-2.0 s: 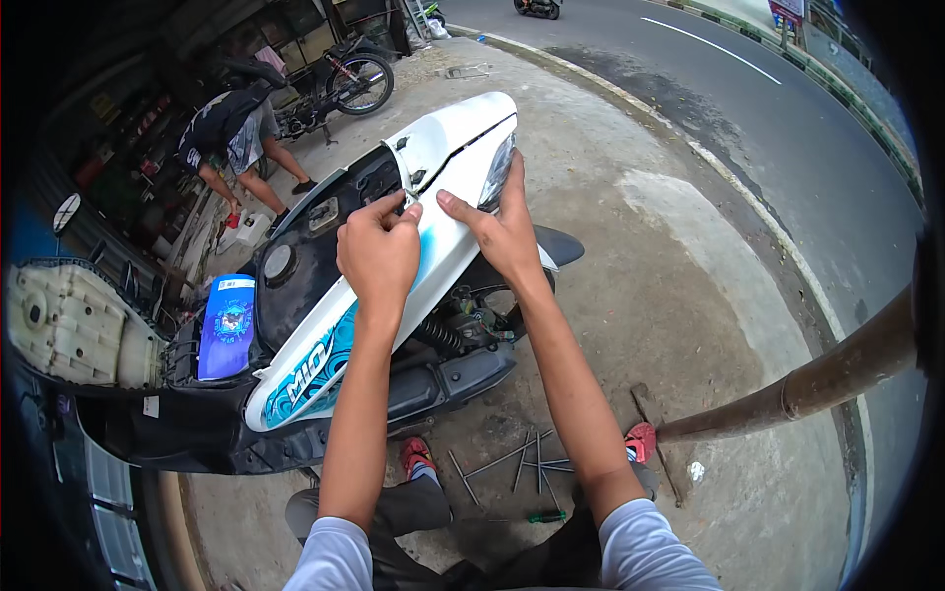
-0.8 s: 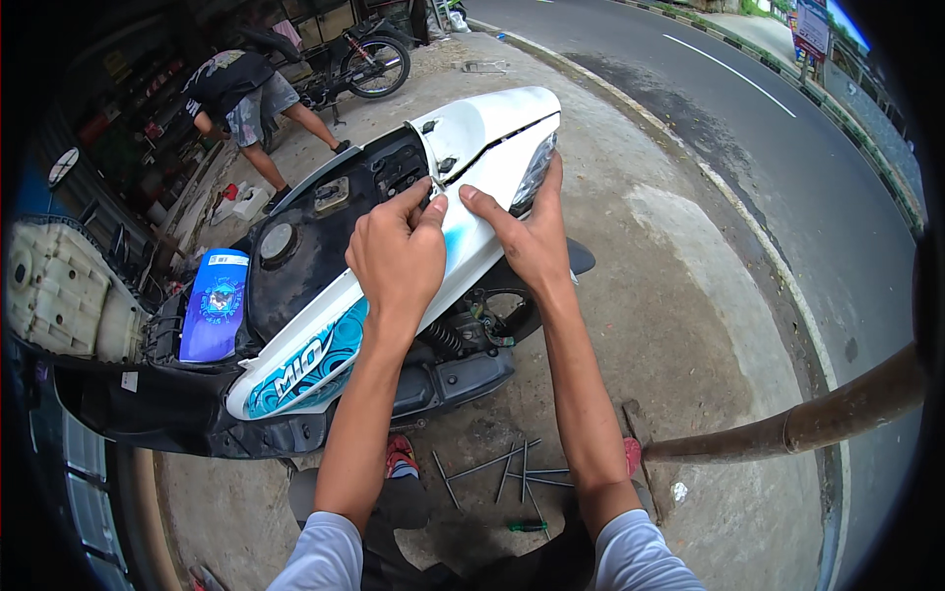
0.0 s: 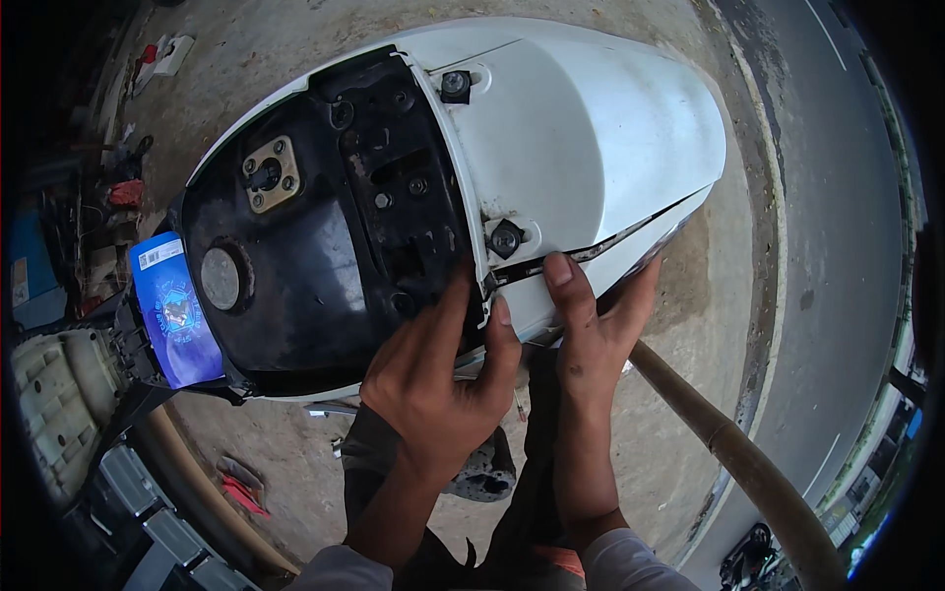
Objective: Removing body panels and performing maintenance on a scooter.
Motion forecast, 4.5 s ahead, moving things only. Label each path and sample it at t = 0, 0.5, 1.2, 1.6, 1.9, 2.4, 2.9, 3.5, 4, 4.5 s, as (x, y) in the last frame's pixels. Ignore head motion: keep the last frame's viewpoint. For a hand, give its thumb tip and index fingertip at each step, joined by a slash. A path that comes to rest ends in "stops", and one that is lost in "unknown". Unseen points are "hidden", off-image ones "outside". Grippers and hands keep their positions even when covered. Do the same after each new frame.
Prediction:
white scooter side panel with blue Mio decal: (532, 303) (512, 321) (486, 318) (511, 309) (521, 303) (517, 299) (517, 299) (502, 290) (487, 279) (490, 288)
left hand: (490, 314)/(464, 266) (459, 318)/(436, 263) (460, 25)/(433, 46) (445, 19)/(416, 47) (442, 16)/(415, 42) (432, 26)/(404, 47) (453, 14)/(419, 30) outside/(399, 2) (438, 282)/(452, 308) (435, 276)/(450, 309)
right hand: (547, 262)/(618, 205) (542, 272)/(641, 235) (594, 230)/(631, 238) (697, 245)/(649, 190) (726, 226)/(673, 184) (716, 301)/(661, 245) (653, 313)/(666, 291) (522, 237)/(568, 146) (558, 259)/(580, 171) (527, 246)/(560, 160)

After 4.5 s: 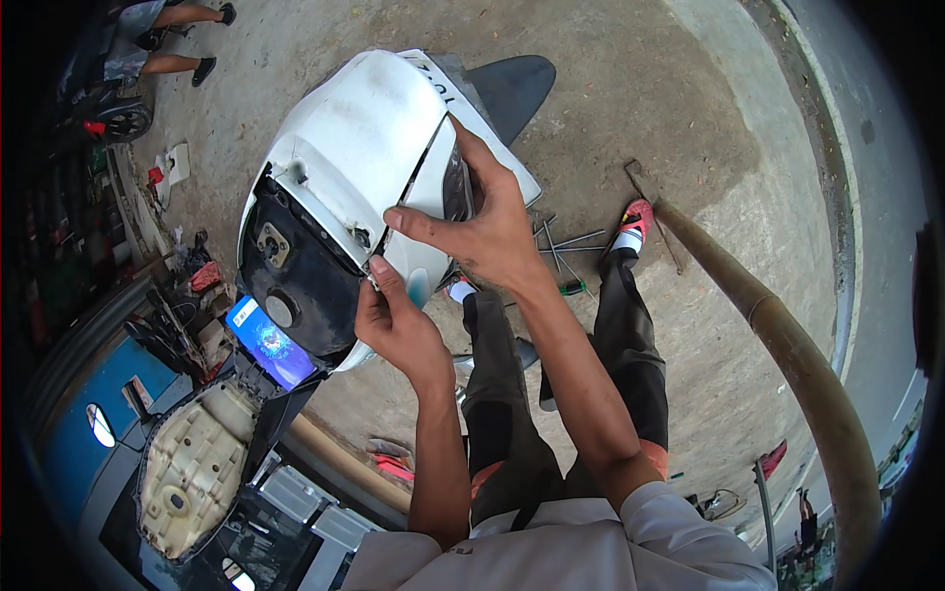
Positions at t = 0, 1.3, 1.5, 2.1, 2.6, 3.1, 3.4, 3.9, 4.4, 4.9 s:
white scooter side panel with blue Mio decal: (419, 254) (388, 267) (396, 260) (410, 268) (424, 263) (432, 248) (417, 245) (417, 253) (421, 249) (427, 241)
left hand: (371, 267)/(407, 277) (350, 288)/(372, 280) (353, 286)/(379, 283) (368, 280)/(395, 288) (394, 270)/(414, 278) (454, 251)/(411, 202) (455, 257)/(387, 244) (453, 250)/(384, 242) (448, 258)/(388, 231) (452, 250)/(399, 224)
right hand: (393, 233)/(433, 134) (458, 201)/(459, 191) (443, 200)/(469, 167) (437, 200)/(457, 142) (442, 173)/(478, 123) (467, 212)/(471, 153) (449, 203)/(445, 118) (447, 202)/(445, 123) (451, 197)/(454, 133) (457, 187)/(463, 128)

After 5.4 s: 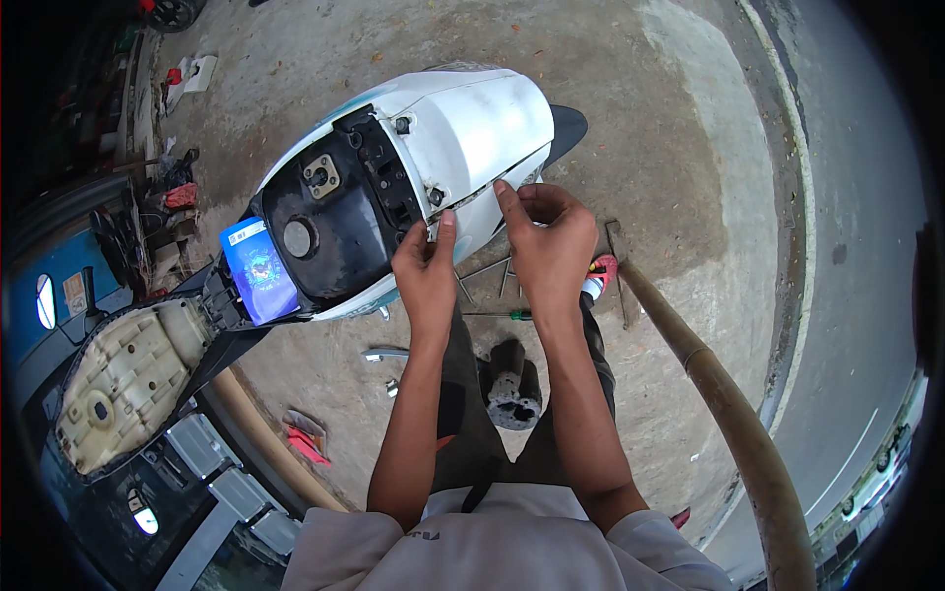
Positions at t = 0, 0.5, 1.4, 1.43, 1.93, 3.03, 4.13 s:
white scooter side panel with blue Mio decal: (472, 225) (481, 229) (478, 231) (481, 231) (483, 237) (484, 218) (487, 193)
left hand: (449, 220)/(446, 227) (461, 227)/(459, 225) (457, 226)/(455, 218) (459, 224)/(457, 217) (461, 229)/(457, 218) (505, 184)/(506, 106) (509, 208)/(479, 179)
right hand: (506, 189)/(523, 201) (505, 191)/(529, 203) (499, 186)/(528, 200) (502, 185)/(530, 199) (498, 192)/(530, 205) (517, 148)/(530, 140) (523, 175)/(532, 147)

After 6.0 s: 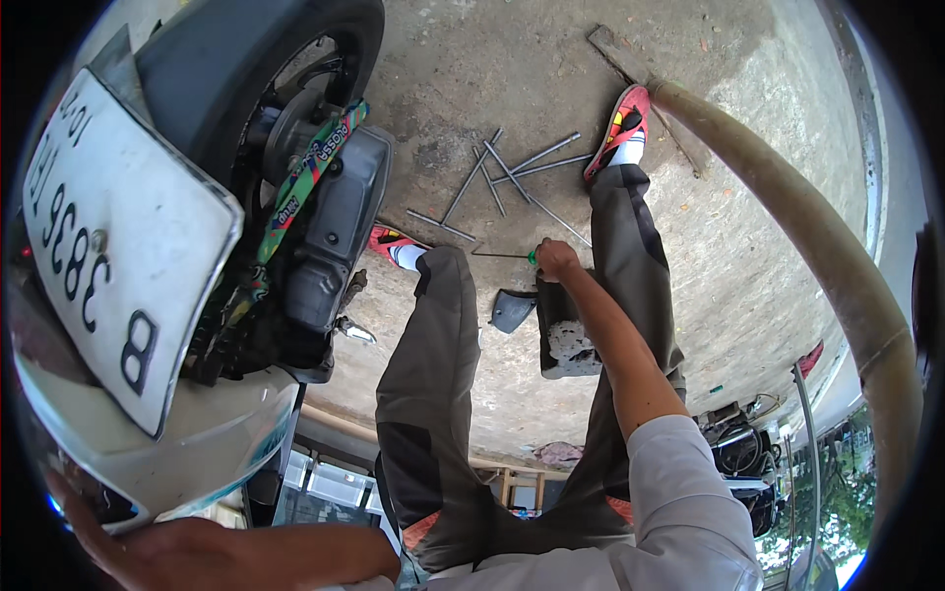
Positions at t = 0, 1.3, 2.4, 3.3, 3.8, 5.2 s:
white scooter side panel with blue Mio decal: (199, 443) (230, 449) (224, 430) (240, 408) (231, 416) (236, 408)
green and black handled screwdriver: (529, 257) outside hidden hidden outside hidden

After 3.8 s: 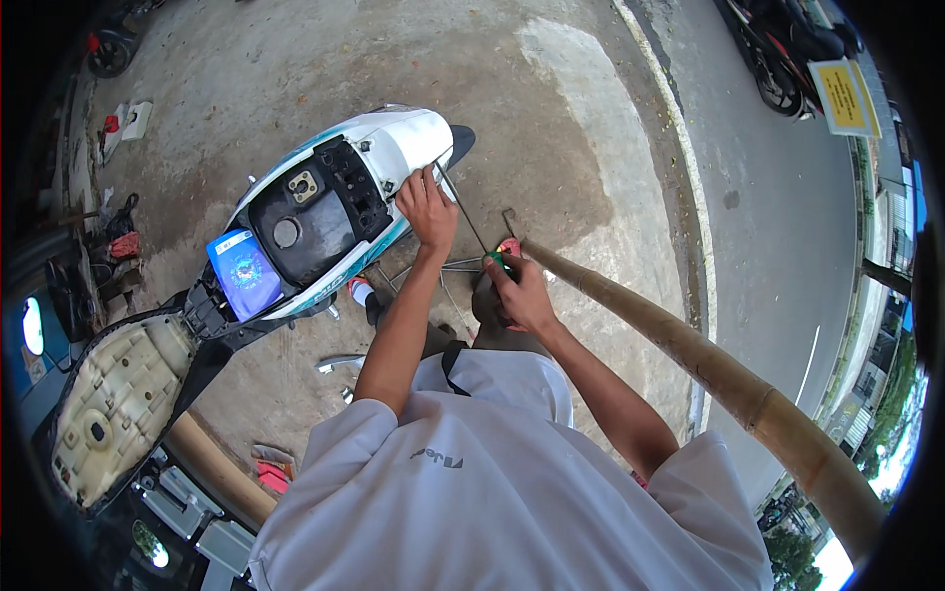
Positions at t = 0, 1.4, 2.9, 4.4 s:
green and black handled screwdriver: (484, 248) (436, 160) (428, 104) (460, 113)
right hand: (489, 264)/(492, 277) (452, 143)/(447, 131) (460, 141)/(462, 132) (461, 107)/(459, 105)

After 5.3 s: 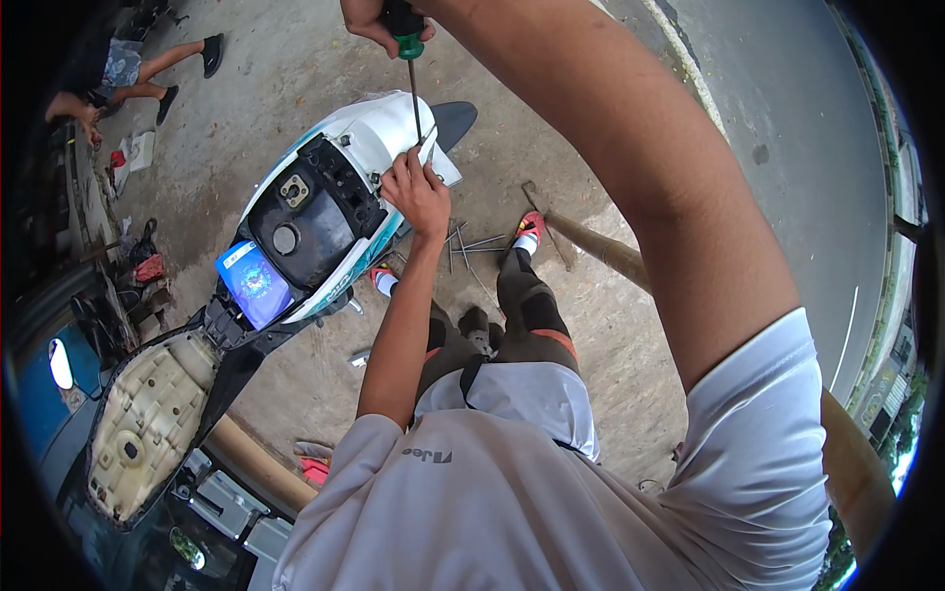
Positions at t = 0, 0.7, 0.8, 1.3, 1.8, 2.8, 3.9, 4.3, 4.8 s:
white scooter side panel with blue Mio decal: (390, 225) (388, 229) (386, 230) (384, 231) (386, 227) (392, 227) (384, 233) (387, 229) (398, 187)
green and black handled screwdriver: (411, 62) (502, 212) (498, 212) (505, 217) (505, 181) (410, 58) (516, 155) (476, 51) (512, 174)
left hand: (429, 167)/(418, 150) (421, 168)/(410, 152) (418, 168)/(408, 152) (418, 169)/(408, 154) (422, 171)/(413, 154) (429, 172)/(422, 154) (417, 174)/(402, 159) (416, 169)/(406, 152) (409, 177)/(391, 165)
right hand: (418, 62)/(430, 46) (522, 229)/(522, 220) (513, 226)/(515, 220) (522, 232)/(521, 224) (514, 234)/(529, 195) (363, 13)/(385, 26) (510, 169)/(510, 139) outside/(486, 13) (558, 171)/(534, 167)

